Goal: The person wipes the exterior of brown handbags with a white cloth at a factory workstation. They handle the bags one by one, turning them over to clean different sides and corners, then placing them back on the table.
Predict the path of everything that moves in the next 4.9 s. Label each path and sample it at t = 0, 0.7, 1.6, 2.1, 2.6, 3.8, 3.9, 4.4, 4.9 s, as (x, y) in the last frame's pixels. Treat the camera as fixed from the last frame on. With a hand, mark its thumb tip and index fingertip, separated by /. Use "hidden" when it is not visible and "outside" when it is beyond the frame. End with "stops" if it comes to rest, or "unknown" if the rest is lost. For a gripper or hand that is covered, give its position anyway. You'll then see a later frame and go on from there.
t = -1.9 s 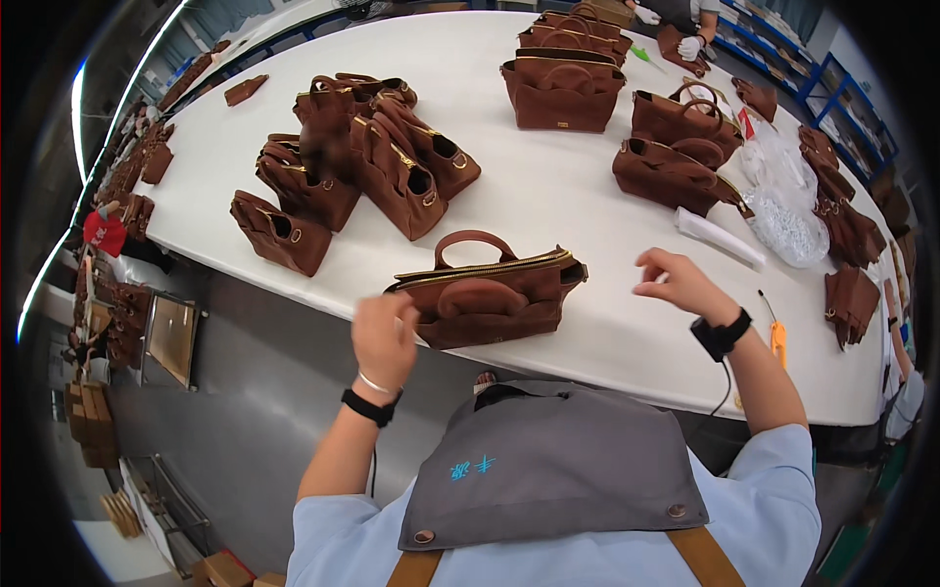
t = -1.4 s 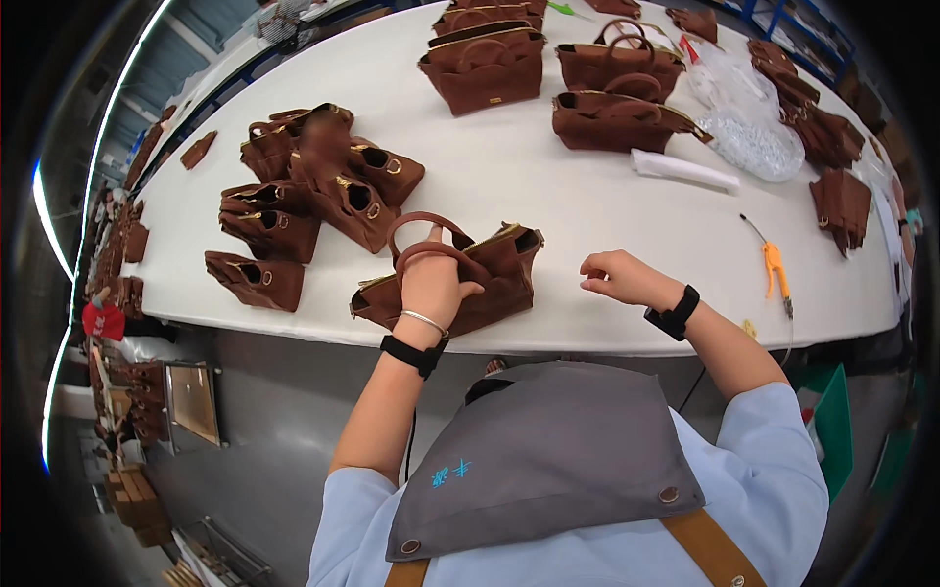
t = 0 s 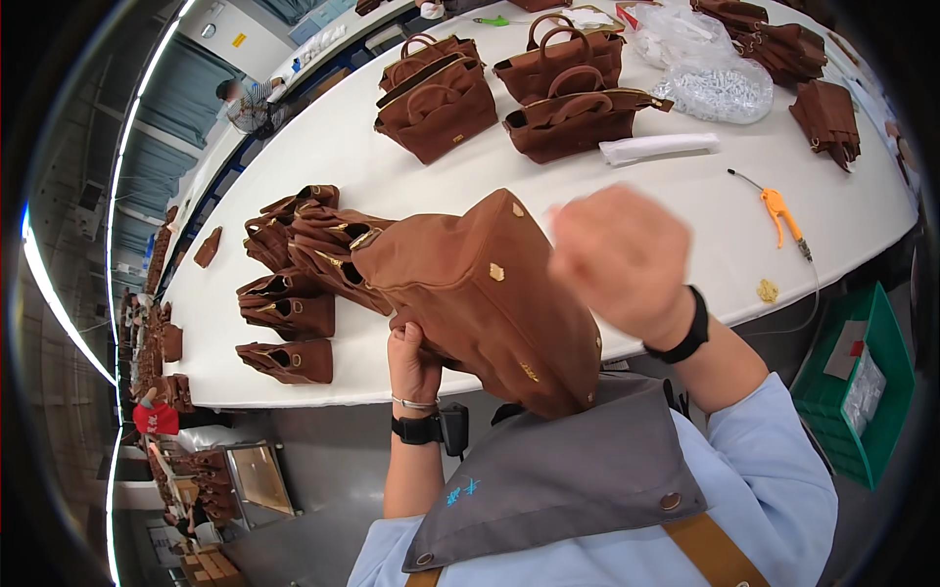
brown handbag with gold zipper: (477, 298) (482, 305) (489, 310) (479, 312) (471, 315) (485, 312) (487, 312) (490, 310) (497, 243)
left hand: (404, 325)/(420, 298) (411, 331)/(428, 303) (411, 336)/(430, 310) (401, 337)/(423, 315) (398, 337)/(420, 319) (414, 335)/(440, 320) (414, 336)/(440, 321) (419, 334)/(442, 320) (443, 239)/(449, 232)
right hand: (568, 231)/(567, 213) (548, 273)/(538, 255) (555, 247)/(546, 231) (598, 280)/(596, 275) (592, 345)/(586, 336) (588, 352)/(584, 349) (587, 356)/(583, 355) (637, 366)/(634, 367) (770, 292)/(778, 298)

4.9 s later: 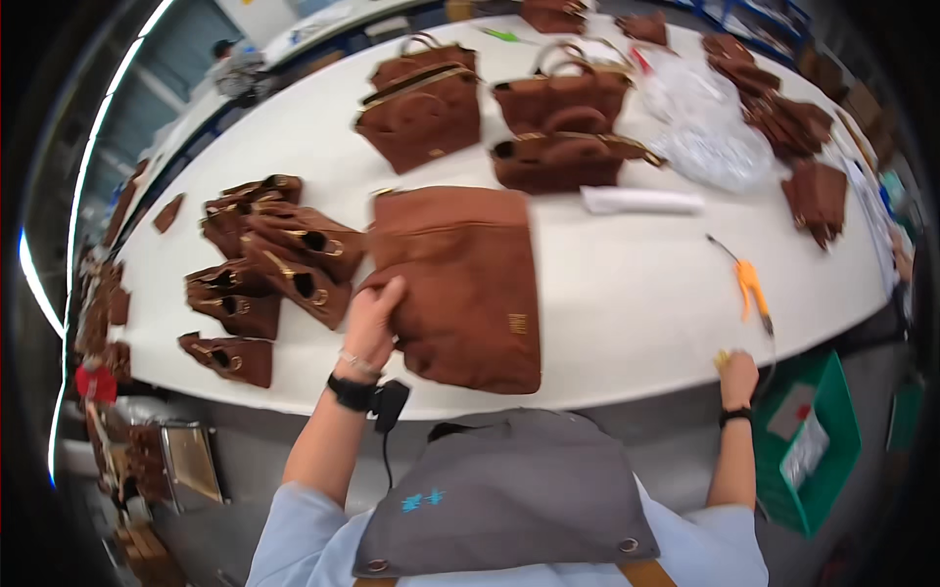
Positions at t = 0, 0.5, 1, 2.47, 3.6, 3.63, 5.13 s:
brown handbag with gold zipper: (455, 286) (422, 179) (410, 167) (402, 90) stops
brown handbag with gold zipper: (298, 282) (298, 282) (298, 282) (298, 282) (287, 288) (286, 288) (474, 350)
brown handbag with gold logo: (421, 123) (421, 123) (421, 123) (404, 53) stops
brown handbag with rounded handles: (423, 69) (423, 69) (423, 69) (403, 34) (411, 30) stops
brown handbag with protruding zipper tab: (561, 161) (561, 161) (561, 161) (505, 76) (514, 73) stops
brown handbag with upright handles: (561, 100) (561, 100) (561, 100) (497, 41) (514, 35) stops
left hand: (399, 277)/(406, 266) (420, 166)/(407, 154) (424, 204)/(380, 183) (429, 106)/(399, 117) (339, 391)/(350, 388) (332, 394)/(343, 392) (417, 379)/(411, 364)
right hand: (723, 357)/(730, 363) (722, 361)/(733, 343) (541, 219)/(579, 197) (527, 94)/(549, 85) (255, 259)/(254, 236) (252, 259)/(251, 235) (465, 364)/(451, 343)

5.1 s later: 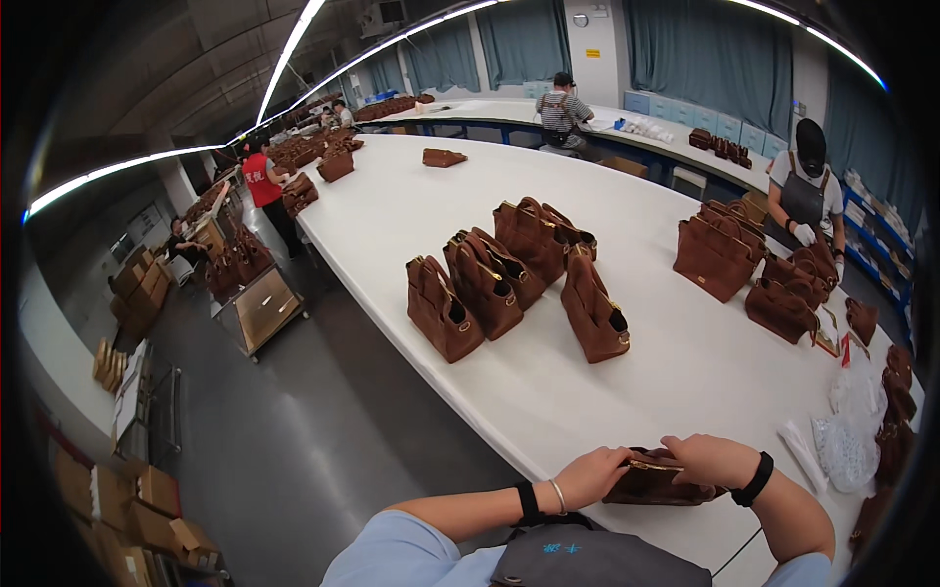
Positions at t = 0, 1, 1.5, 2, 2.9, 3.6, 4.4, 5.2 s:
brown handbag with gold zipper: (661, 480) (652, 469) (648, 454) (633, 452) (663, 410) (661, 411) (664, 442) (659, 447)
left hand: (626, 469)/(628, 456) (619, 424)/(620, 423) (599, 413)/(601, 406) (664, 471)/(674, 439) (619, 409)/(620, 387) (615, 424)/(617, 398) (617, 434)/(625, 400) (623, 432)/(632, 407)
right hand: (682, 482)/(680, 463) (684, 462)/(693, 466) (736, 465)/(749, 438) (683, 437)/(678, 416) (769, 452)/(775, 435) (753, 461)/(766, 444) (777, 453)/(790, 442) (760, 472)/(775, 461)

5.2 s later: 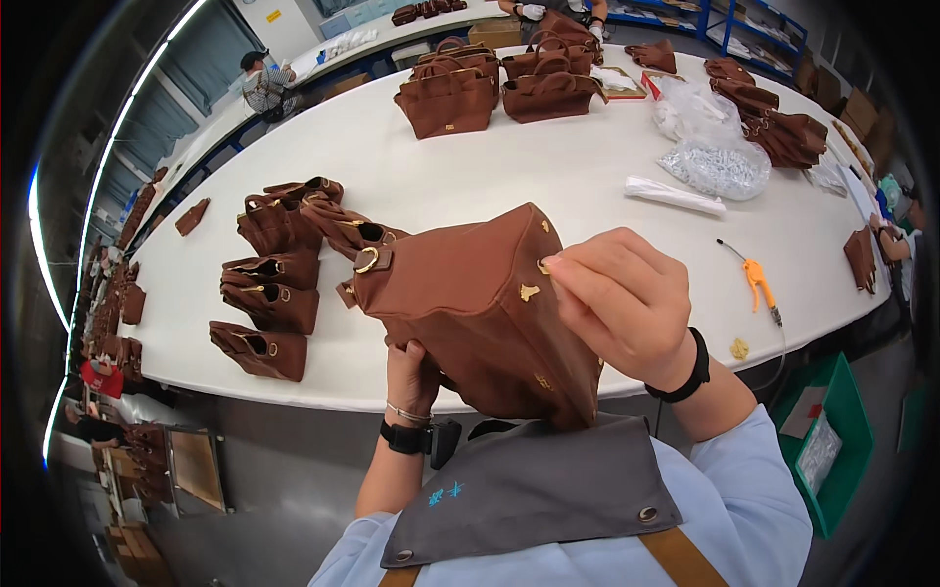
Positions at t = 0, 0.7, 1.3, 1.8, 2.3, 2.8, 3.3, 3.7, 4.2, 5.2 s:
left hand: (412, 343)/(421, 305) (420, 342)/(426, 307) (421, 343)/(428, 306) (380, 347)/(407, 324) (379, 347)/(411, 327) (384, 354)/(405, 329) (377, 359)/(403, 334) (378, 357)/(405, 332) (378, 355)/(405, 330) (381, 348)/(397, 330)
right hand: (566, 282)/(563, 265) (578, 277)/(576, 258) (564, 316)/(554, 294) (594, 329)/(591, 322) (595, 363)/(590, 354) (591, 365)/(586, 350) (588, 353)/(587, 349) (592, 364)/(585, 353) (594, 354)/(592, 347) (590, 388)/(584, 379)

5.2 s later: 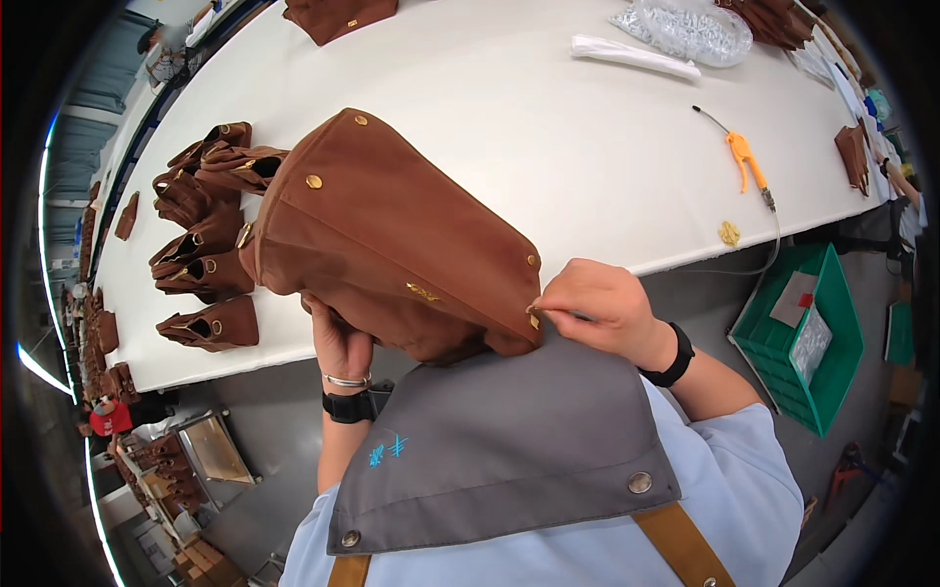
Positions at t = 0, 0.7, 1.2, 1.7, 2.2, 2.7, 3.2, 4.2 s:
brown handbag with gold zipper: (394, 239) (393, 242) (397, 237) (421, 211) (444, 224) (440, 188) outside outside
brown handbag with gold zipper: (247, 167) (247, 167) (247, 167) (247, 167) (247, 167) (247, 167) (251, 167) (356, 196)
left hand: (303, 301)/(319, 271) (304, 302)/(316, 274) (308, 294)/(326, 265) (370, 228)/(371, 230) (469, 242)/(438, 200) (310, 275)/(299, 256) (253, 201)/(232, 164) (357, 291)/(353, 292)
right hand: (552, 309)/(542, 302) (547, 323)/(535, 304) (573, 288)/(565, 288) (729, 233)/(732, 240) (656, 193)/(659, 181) (414, 121)/(402, 106) outside (368, 209)/(333, 199)

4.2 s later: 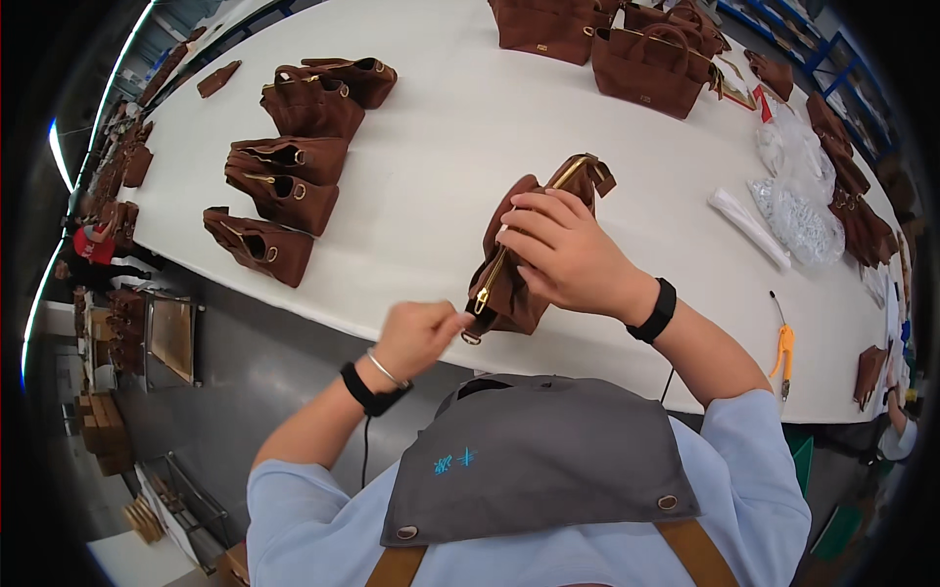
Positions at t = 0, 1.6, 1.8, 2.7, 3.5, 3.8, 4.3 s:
brown handbag with gold zipper: (532, 249) (554, 309) (552, 311) (555, 305) (557, 272) (567, 290) (571, 326)
left hand: (462, 319)/(453, 315) (478, 250)/(495, 269) (465, 253)/(482, 264) (576, 310)/(577, 276) (474, 289)/(475, 241) (482, 310)/(490, 257) (491, 325)/(495, 263)
right hand: (528, 263)/(509, 238) (618, 292)/(643, 294) (690, 304)/(706, 315) (653, 290)/(658, 243) (698, 366)/(723, 349) (706, 386)/(729, 381) (711, 349)/(726, 347)

